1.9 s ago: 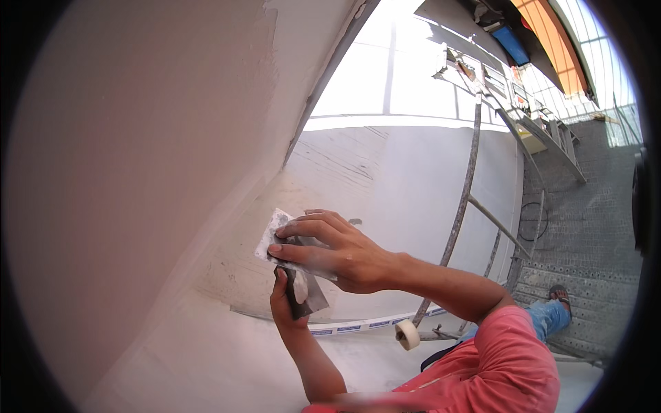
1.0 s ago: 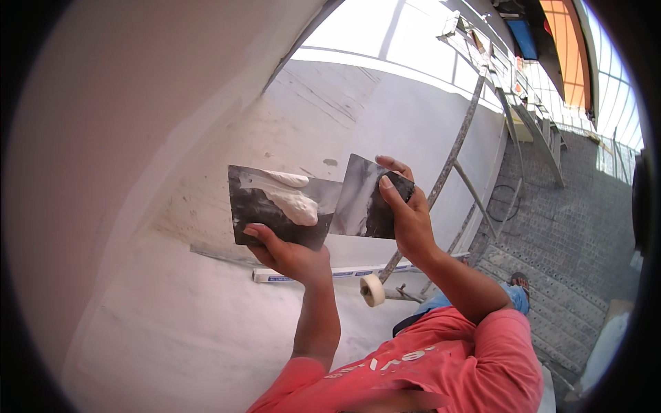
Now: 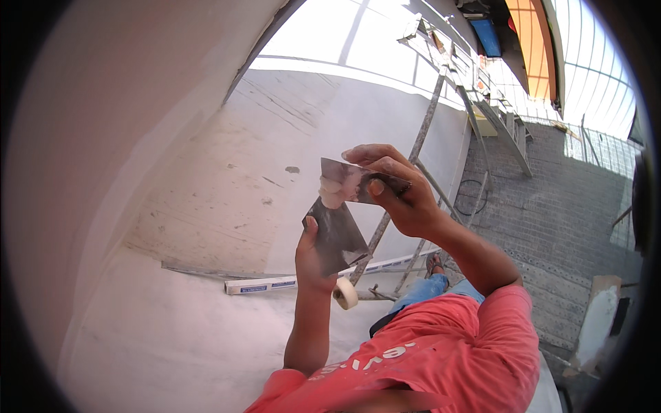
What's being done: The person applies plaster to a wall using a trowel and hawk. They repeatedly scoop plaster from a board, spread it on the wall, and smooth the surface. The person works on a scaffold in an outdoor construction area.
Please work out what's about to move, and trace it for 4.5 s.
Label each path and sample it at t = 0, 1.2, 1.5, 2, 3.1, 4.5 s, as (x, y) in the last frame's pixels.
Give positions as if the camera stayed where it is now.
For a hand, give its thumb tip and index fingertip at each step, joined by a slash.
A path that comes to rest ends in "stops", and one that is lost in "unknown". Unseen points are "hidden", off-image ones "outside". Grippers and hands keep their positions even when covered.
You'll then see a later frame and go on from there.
wide metal plaster scraper: (337, 235) hidden hidden hidden (520, 197) (559, 192)
small metal plaster scraper: (356, 183) (511, 206) (523, 264) (564, 311) (544, 309) (621, 266)
left hand: (310, 218)/(329, 212) (381, 213)/(395, 211) (494, 201)/(504, 207) (583, 230)/(585, 238) (533, 188)/(538, 197) (561, 173)/(566, 184)
right hand: (366, 188)/(350, 167) (504, 209)/(511, 199) (526, 265)/(529, 263) (565, 315)/(565, 313) (548, 311)/(548, 309) (623, 274)/(623, 265)

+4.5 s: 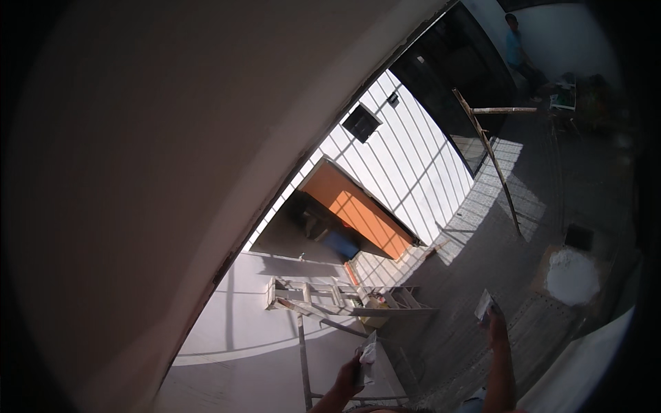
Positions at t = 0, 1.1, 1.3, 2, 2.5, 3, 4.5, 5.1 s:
wide metal plaster scraper: (367, 360) (214, 407) outside outside outside outside outside outside
small metal plaster scraper: (485, 308) (235, 407) outside (181, 376) (175, 370) (169, 369) outside (175, 372)
left hand: (357, 352)/(368, 352) (202, 406)/(203, 399) outside outside outside outside outside outside
right hand: (490, 308)/(490, 301) outside outside (182, 383)/(178, 366) (173, 378)/(173, 359) (161, 376)/(169, 358) outside (174, 382)/(173, 360)

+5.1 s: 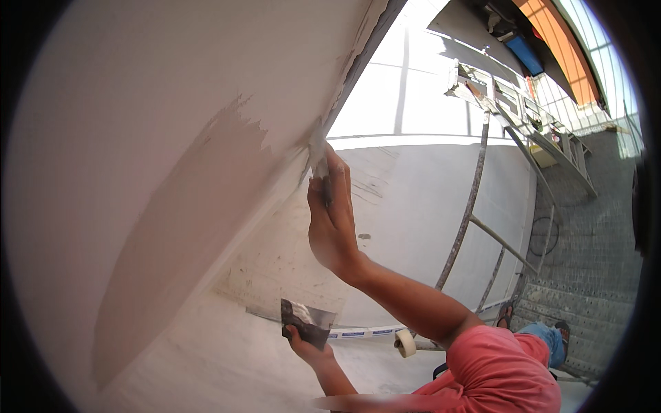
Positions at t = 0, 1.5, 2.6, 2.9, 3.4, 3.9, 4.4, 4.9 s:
wide metal plaster scraper: (307, 322) (327, 321) (322, 281) (318, 274) (309, 293) (321, 311) (317, 316) (345, 283)
small metal plaster scraper: (320, 165) (298, 177) (363, 265) (360, 256) (346, 170) (323, 151) (278, 258) (401, 242)
left hand: (288, 326)/(290, 314) (310, 322)/(315, 316) (298, 277)/(303, 265) (295, 272)/(298, 265) (282, 293)/(282, 288) (300, 311)/(299, 306) (301, 311)/(307, 301) (319, 275)/(332, 259)
right hand: (314, 186)/(320, 142) (282, 194)/(305, 153) (388, 283)/(354, 288) (381, 276)/(356, 279) (348, 194)/(339, 153) (311, 175)/(323, 129) (288, 282)/(264, 249) (417, 257)/(380, 250)

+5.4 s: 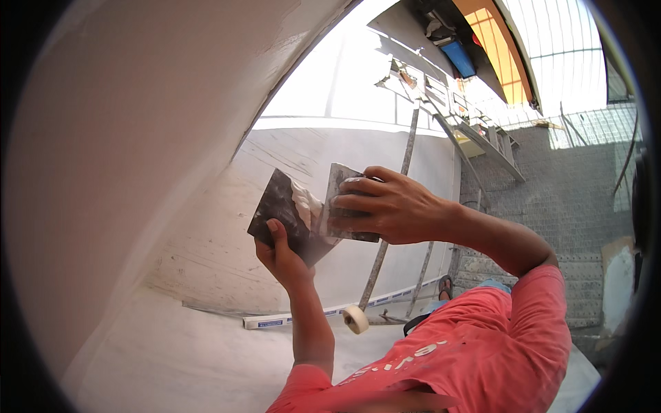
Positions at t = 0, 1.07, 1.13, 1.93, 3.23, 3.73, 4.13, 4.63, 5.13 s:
wide metal plaster scraper: (292, 217) (293, 272) (295, 280) (275, 234) (280, 260) (310, 260) (335, 180) (373, 148) (372, 155)
small metal plaster scraper: (351, 203) (247, 92) (230, 101) (344, 186) (279, 56) (318, 222) (381, 164) (422, 213) (378, 214)
left hand: (266, 219)/(264, 210) (276, 257)/(275, 252) (287, 255)/(284, 251) (245, 229)/(248, 214) (264, 258)/(263, 254) (300, 248)/(309, 239) (321, 169)/(338, 167) (349, 130)/(363, 113) (364, 132)/(380, 121)
right hand: (371, 223)/(341, 223) (244, 91)/(277, 44) (204, 135)/(244, 66) (360, 214)/(324, 214) (245, 82)/(301, 25) (343, 240)/(309, 241) (387, 181)/(364, 172) (424, 233)/(400, 210) (383, 225)/(374, 222)

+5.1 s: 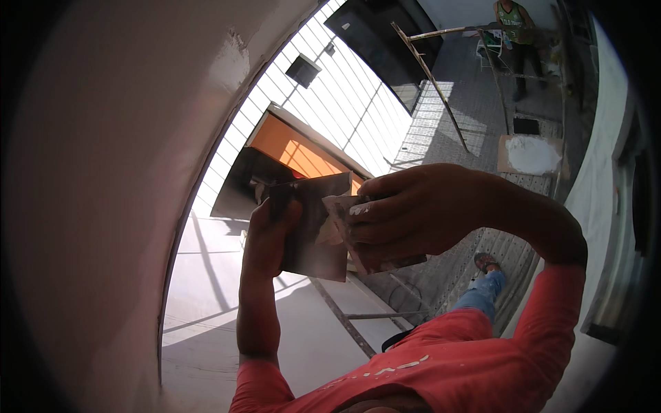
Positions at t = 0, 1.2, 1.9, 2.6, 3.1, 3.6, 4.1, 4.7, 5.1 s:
wide metal plaster scraper: (312, 225) (309, 288) (311, 296) (301, 244) (306, 234) (311, 268) (314, 276) (305, 237) (299, 239)
small metal plaster scraper: (370, 233) outside (223, 173) (384, 210) (338, 206) (314, 43) (277, 43) (321, 271) (373, 189)
left hand: (293, 203)/(298, 192) (291, 279)/(298, 272) (291, 282)/(299, 275) (270, 241)/(282, 226) (298, 248)/(297, 236) (304, 272)/(302, 266) (306, 278)/(306, 273) (303, 256)/(310, 245) (280, 231)/(281, 216)
right hand: (382, 242)/(374, 241) (316, 3)/outside (232, 197)/(231, 141) (383, 217)/(378, 203) (344, 204)/(337, 197) (293, 75)/(301, 52) (248, 83)/(280, 32) (335, 279)/(302, 281) (384, 203)/(357, 189)

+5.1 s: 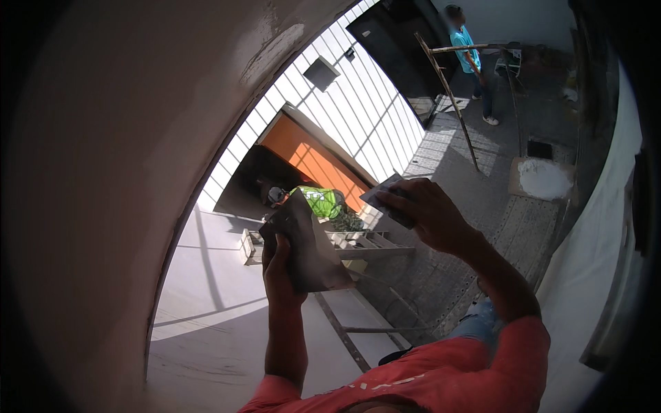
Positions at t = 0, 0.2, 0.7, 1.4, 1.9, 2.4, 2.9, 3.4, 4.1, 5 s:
wide metal plaster scraper: (305, 246) (322, 217) (348, 188) (404, 230) (404, 229) (404, 229) (381, 213) (330, 205) (285, 293) (291, 314)
small metal plaster scraper: (388, 201) (396, 176) (395, 105) (303, 40) (333, 14) (417, 7) (417, 183) (388, 216) outside (302, 28)
left hand: (285, 236)/(287, 220) (299, 213)/(299, 195) (331, 195)/(331, 185) (402, 234)/(405, 233) (410, 221)/(412, 219) (401, 210)/(406, 207) (369, 199)/(374, 195) (316, 197)/(313, 186) (264, 287)/(266, 279) (272, 311)/(274, 304)
right hand: (398, 217)/(372, 200) (407, 192)/(368, 177) (416, 132)/(372, 133) (314, 48)/(284, 72) (334, 22)/(311, 39) (423, 23)/(399, 15) (432, 197)/(409, 196) (402, 224)/(378, 225) (376, 10)/outside (276, 65)/(308, 10)

